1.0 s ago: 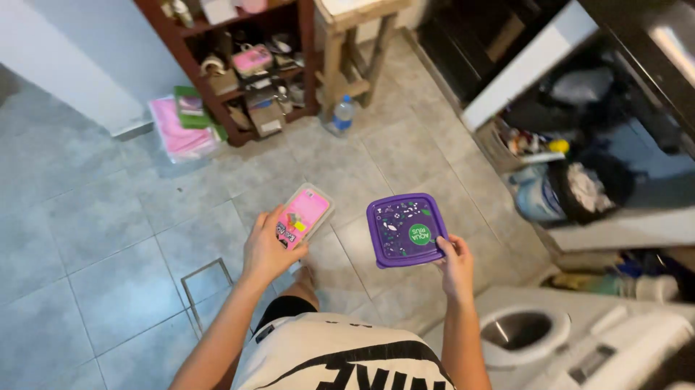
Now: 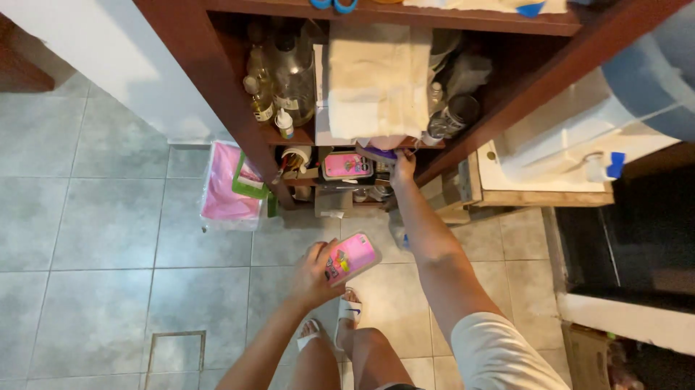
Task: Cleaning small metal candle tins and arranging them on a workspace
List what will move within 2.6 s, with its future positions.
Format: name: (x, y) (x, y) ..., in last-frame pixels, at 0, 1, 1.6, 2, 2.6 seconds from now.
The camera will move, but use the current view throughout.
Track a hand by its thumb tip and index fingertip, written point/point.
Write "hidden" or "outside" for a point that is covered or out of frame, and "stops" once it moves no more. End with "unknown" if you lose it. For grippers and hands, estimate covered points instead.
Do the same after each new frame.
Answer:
pink rectangular lidded container: (350, 259) hidden (357, 165) hidden hidden
left hand: (342, 286)/(336, 241) (343, 186)/(349, 170) (372, 388)/(389, 374) outside outside
right hand: (394, 143)/(399, 146) (372, 168)/(375, 172) outside outside outside

